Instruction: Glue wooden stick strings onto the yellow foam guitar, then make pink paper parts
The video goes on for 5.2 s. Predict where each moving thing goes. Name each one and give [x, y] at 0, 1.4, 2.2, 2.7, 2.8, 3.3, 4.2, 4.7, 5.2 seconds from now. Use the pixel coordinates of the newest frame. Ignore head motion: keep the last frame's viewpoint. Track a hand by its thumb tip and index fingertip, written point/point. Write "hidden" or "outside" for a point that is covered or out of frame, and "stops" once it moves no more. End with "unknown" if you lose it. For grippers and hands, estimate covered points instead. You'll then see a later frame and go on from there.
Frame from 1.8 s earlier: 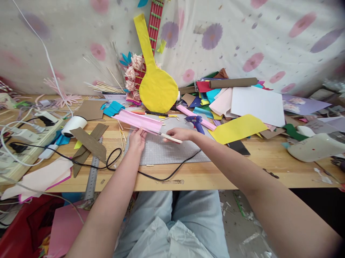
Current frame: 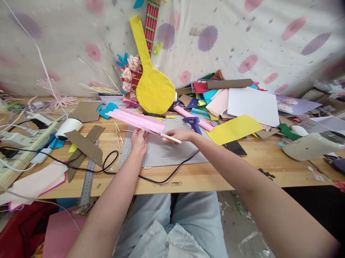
pink paper sheet: [137, 120] [142, 123] [145, 121] [145, 120] [144, 119] [145, 120] [145, 119] [148, 121] [149, 122]
left hand: [145, 127]/[142, 128] [148, 130]/[142, 128] [151, 130]/[145, 127] [151, 130]/[145, 127] [152, 130]/[145, 126] [154, 131]/[147, 123] [156, 132]/[148, 125] [158, 132]/[152, 125] [160, 133]/[153, 124]
right hand: [162, 141]/[168, 142] [161, 140]/[166, 142] [159, 139]/[165, 140] [159, 139]/[166, 141] [159, 139]/[166, 141] [158, 138]/[166, 140] [156, 136]/[163, 141] [157, 137]/[160, 140] [155, 136]/[159, 139]

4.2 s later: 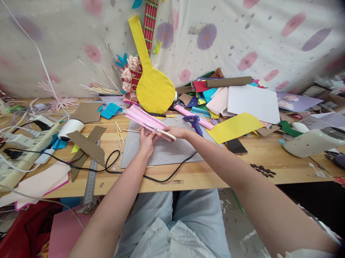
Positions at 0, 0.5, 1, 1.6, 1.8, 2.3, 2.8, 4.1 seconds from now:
pink paper sheet: [146, 119] [149, 121] [150, 122] [160, 118] [161, 117] [164, 119] [166, 118] [167, 126]
narrow pink paper strip: hidden [153, 130] [154, 130] [152, 141] [150, 143] [148, 144] [149, 144] [145, 129]
white-handled scissors: [160, 131] [160, 131] [159, 130] [169, 130] [171, 130] [172, 131] [172, 131] [164, 128]
left hand: [157, 131]/[149, 125] [159, 132]/[152, 125] [161, 132]/[154, 124] [153, 142]/[155, 125] [151, 144]/[155, 126] [150, 145]/[158, 128] [151, 145]/[159, 128] [151, 131]/[147, 127]
right hand: [157, 135]/[164, 140] [158, 136]/[161, 139] [156, 135]/[160, 138] [166, 131]/[172, 136] [168, 132]/[174, 137] [170, 135]/[176, 137] [170, 135]/[174, 136] [153, 134]/[154, 133]

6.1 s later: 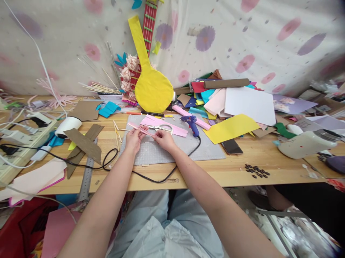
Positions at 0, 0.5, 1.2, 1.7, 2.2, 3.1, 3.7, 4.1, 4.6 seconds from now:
narrow pink paper strip: [142, 130] [142, 132] [144, 131] [144, 132] [141, 131] [140, 131] [142, 128] [142, 125] [129, 126]
left hand: [141, 128]/[142, 126] [136, 127]/[138, 126] [140, 128]/[140, 126] [138, 129]/[139, 126] [137, 127]/[137, 126] [135, 127]/[134, 126] [141, 125]/[143, 125] [153, 131]/[153, 131] [137, 126]/[137, 126]
right hand: [153, 137]/[155, 138] [153, 136]/[155, 139] [154, 136]/[155, 140] [153, 137]/[154, 141] [153, 136]/[153, 140] [152, 135]/[152, 139] [154, 134]/[154, 138] [153, 132]/[151, 135] [187, 135]/[193, 138]

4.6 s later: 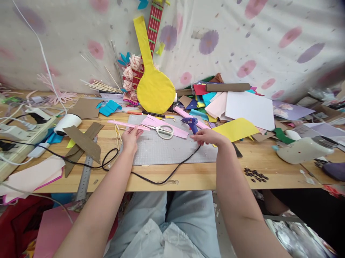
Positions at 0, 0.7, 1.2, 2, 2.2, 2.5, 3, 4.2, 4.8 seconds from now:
narrow pink paper strip: [129, 125] [132, 126] [132, 125] [132, 125] [133, 125] [134, 125] [138, 126] [149, 140] [149, 141]
blue hot glue gun: [192, 123] [176, 122] [168, 132] [168, 132] [167, 131] [165, 131] [165, 128] [167, 132] [170, 129]
left hand: [137, 126]/[138, 126] [141, 127]/[141, 128] [141, 127]/[141, 128] [142, 127]/[142, 128] [142, 127]/[142, 128] [142, 128]/[143, 129] [145, 130]/[147, 130] [151, 142]/[151, 143] [150, 145]/[151, 147]
right hand: [188, 136]/[194, 140] [173, 128]/[174, 130] [165, 138]/[165, 133] [165, 138]/[165, 133] [164, 137]/[164, 132] [163, 137]/[163, 131] [162, 134]/[164, 132] [165, 140]/[166, 139] [168, 136]/[172, 136]

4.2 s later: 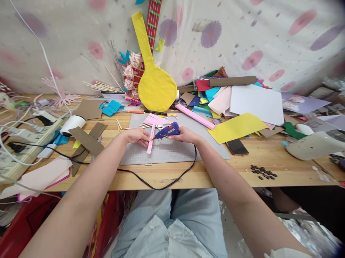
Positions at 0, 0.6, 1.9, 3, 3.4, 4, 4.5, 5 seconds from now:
narrow pink paper strip: [151, 138] [151, 140] [149, 142] [144, 123] stops
blue hot glue gun: [169, 130] [172, 127] [173, 122] [197, 117] stops
left hand: [154, 141]/[154, 142] [152, 144]/[153, 145] [151, 146]/[152, 147] [152, 125]/[153, 124] stops
right hand: [168, 139]/[169, 137] [170, 134]/[174, 134] [171, 129]/[174, 129] [195, 118]/[205, 114] [158, 134]/[160, 131] [158, 133]/[159, 134] [158, 134]/[158, 137] [156, 133]/[155, 134]

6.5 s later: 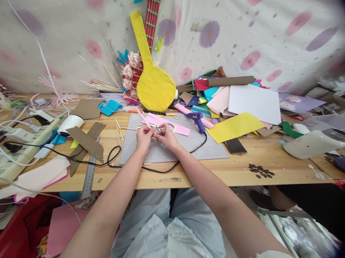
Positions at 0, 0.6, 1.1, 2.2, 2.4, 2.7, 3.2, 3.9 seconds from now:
narrow pink paper strip: [147, 125] [149, 129] [150, 131] [153, 131] [153, 131] [153, 132] [151, 130] [156, 131]
left hand: [156, 127]/[151, 130] [147, 124]/[147, 125] [146, 125]/[147, 125] [146, 124]/[147, 125] [146, 124]/[147, 124] [146, 125]/[147, 125] [148, 126]/[148, 125] [149, 123]/[149, 124]
right hand: [154, 135]/[159, 129] [157, 139]/[162, 133] [157, 140]/[162, 135] [154, 133]/[161, 132] [154, 133]/[161, 133] [154, 134]/[160, 133] [148, 130]/[148, 122] [150, 127]/[153, 121]

